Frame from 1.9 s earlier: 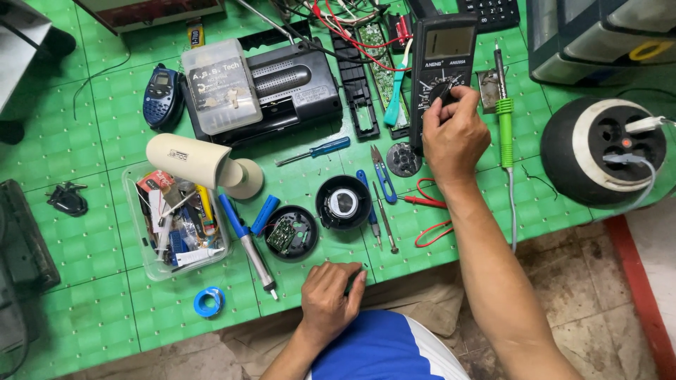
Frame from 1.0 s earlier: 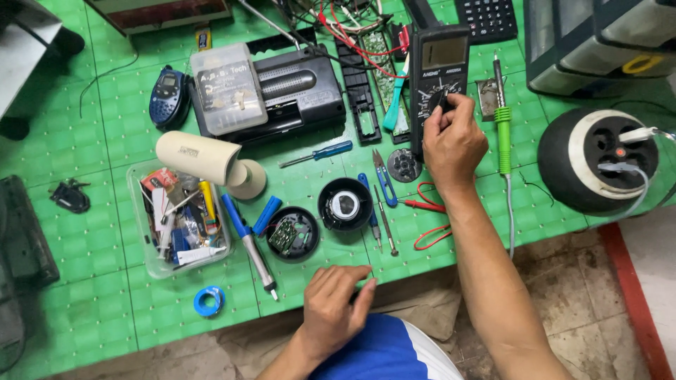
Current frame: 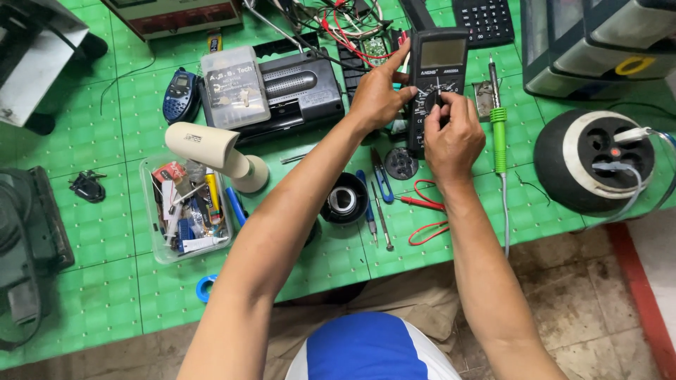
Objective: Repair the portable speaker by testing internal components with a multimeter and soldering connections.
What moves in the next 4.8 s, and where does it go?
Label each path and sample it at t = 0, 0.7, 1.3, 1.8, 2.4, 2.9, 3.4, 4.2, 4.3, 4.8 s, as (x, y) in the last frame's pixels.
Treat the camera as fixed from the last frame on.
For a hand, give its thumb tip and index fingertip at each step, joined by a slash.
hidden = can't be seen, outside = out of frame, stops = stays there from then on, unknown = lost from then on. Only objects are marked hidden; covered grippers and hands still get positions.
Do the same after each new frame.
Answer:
small green circuit board: (244, 234) (244, 234) (244, 234) (244, 234) (244, 234) (244, 234) (244, 234) (244, 234) (244, 234) (258, 226)
black digital multimeter: (437, 89) (406, 101) stops
left hand: (415, 90)/(409, 37) (300, 275)/(301, 263) (45, 331)/(89, 325) (56, 319)/(96, 312) (59, 314)/(98, 309) (73, 306)/(110, 303) (73, 300)/(111, 306) (244, 296)/(229, 297) (253, 276)/(240, 275) (257, 240)/(247, 236)
right hand: (440, 110)/(441, 98) (413, 207)/(410, 204) (377, 251)/(375, 248) (363, 245)/(362, 240) (360, 245)/(360, 239) (355, 246)/(354, 242) (353, 246)/(351, 244) (359, 248)/(361, 245) (364, 245)/(363, 244) (363, 240)/(363, 240)

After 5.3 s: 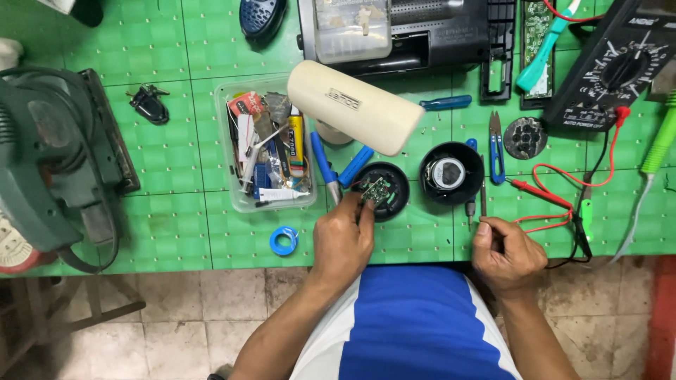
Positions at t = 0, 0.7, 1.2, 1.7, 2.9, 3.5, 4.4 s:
small green circuit board: (376, 191) (374, 201) (368, 194) (368, 189) (368, 160) stops
round black speaker housing with driver: (451, 173) (451, 173) (451, 173) (430, 158) (454, 159) (452, 161) (462, 160)
left hand: (369, 204)/(367, 204) (364, 208)/(359, 220) (359, 204)/(363, 205) (362, 200)/(362, 204) (431, 190)/(415, 169) (434, 196)/(436, 188) (436, 182)/(421, 140)
right hand: (488, 224)/(485, 223) (486, 217)/(487, 214) (454, 209)/(478, 190) (411, 180)/(446, 116) (423, 189)/(507, 121) (420, 185)/(515, 124) (433, 175)/(470, 132)

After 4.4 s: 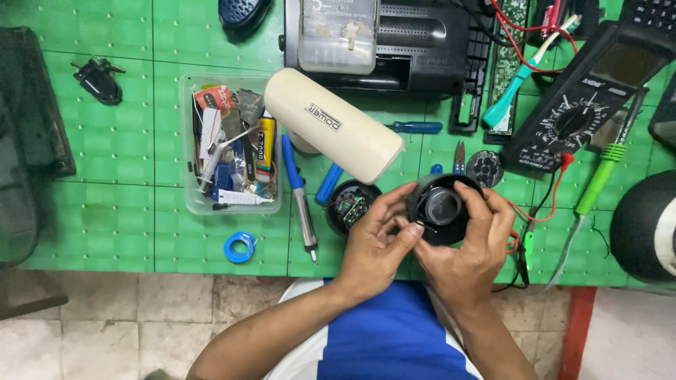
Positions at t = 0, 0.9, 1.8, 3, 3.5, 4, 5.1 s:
round black speaker housing with driver: (446, 209) (442, 217) (447, 218) (432, 201) (425, 200) (423, 198) (463, 206)
left hand: (419, 226)/(408, 182) (415, 231)/(416, 190) (413, 234)/(418, 189) (398, 267)/(392, 229) (397, 264)/(392, 233) (395, 264)/(392, 240) (406, 253)/(400, 247)
right hand: (417, 219)/(459, 186) (415, 248)/(445, 205) (418, 244)/(436, 216) (427, 230)/(440, 167) (423, 229)/(428, 169) (425, 230)/(431, 160) (507, 229)/(513, 210)

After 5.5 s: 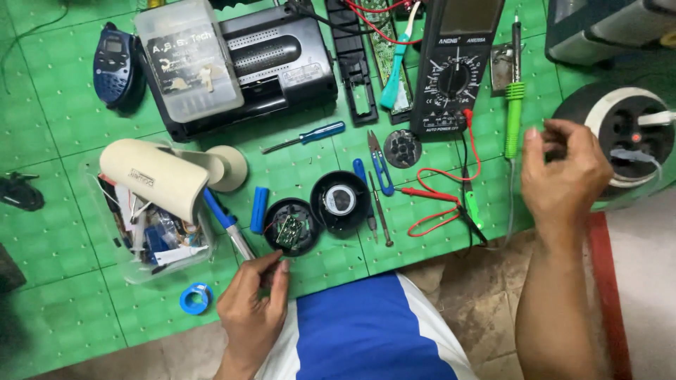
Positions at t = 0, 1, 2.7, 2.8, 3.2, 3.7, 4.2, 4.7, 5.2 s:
small green circuit board: (287, 232) (287, 232) (287, 232) (287, 232) (287, 232) (309, 225) (285, 230) (282, 235) (283, 241)
left hand: (283, 266)/(280, 258) (288, 273)/(281, 272) (338, 247)/(336, 241) (337, 247)/(335, 242) (296, 259)/(288, 263) (293, 246)/(289, 243) (260, 246)/(264, 248) stops
right hand: (534, 131)/(548, 126) (529, 103)/(535, 112) (520, 118)/(525, 122) (519, 118)/(524, 120) unknown

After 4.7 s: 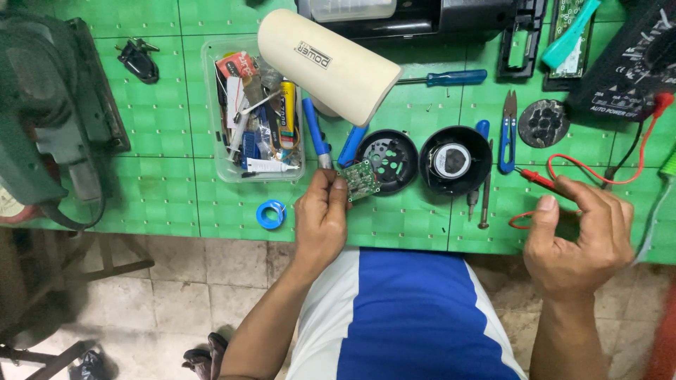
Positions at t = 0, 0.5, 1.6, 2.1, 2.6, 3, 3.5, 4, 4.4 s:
small green circuit board: (358, 180) (361, 185) (378, 192) (390, 181) stops
blue and silver desoldering pump: (319, 140) (319, 140) (319, 140) (322, 165) (313, 140) (320, 133) (320, 133) (320, 121) (318, 117)
clear plastic tub of supplies: (255, 110) (255, 110) (255, 110) (255, 110) (255, 110) (255, 110) (255, 110) (255, 110) (240, 97)
left hand: (339, 181)/(342, 189) (341, 183)/(342, 192) (366, 204)/(367, 206) (354, 211)/(338, 201) (316, 189)/(315, 180) (337, 235)/(332, 229) (307, 198)/(298, 196) (348, 167)/(329, 154) (331, 149)/(304, 127)
right hand: (555, 194)/(561, 181) (550, 193)/(557, 182) (536, 189)/(544, 177) (530, 189)/(535, 179) (532, 195)/(534, 182) (538, 213)/(543, 202) (511, 362)/(476, 366) outside/(524, 360) (547, 318)/(533, 299)

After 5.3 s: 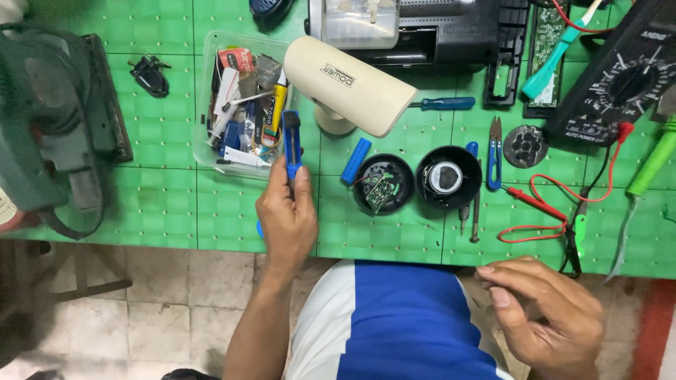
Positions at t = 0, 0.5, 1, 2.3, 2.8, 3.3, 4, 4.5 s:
small green circuit board: (379, 193) (379, 193) (379, 193) (383, 206) (386, 207) stops
blue and silver desoldering pump: (292, 153) (307, 131) (308, 145) (312, 152) stops
left hand: (301, 171)/(297, 156) (316, 159)/(307, 138) (320, 178)/(316, 174) (377, 220)/(379, 218) (381, 221)/(382, 218) (381, 221)/(386, 218) stops
right hand: (494, 283)/(488, 271) (488, 275)/(482, 263) (499, 259)/(492, 252) (425, 237)/(415, 231) (413, 233)/(403, 224) (409, 222)/(398, 219) (409, 220)/(398, 226) (408, 220)/(399, 227)

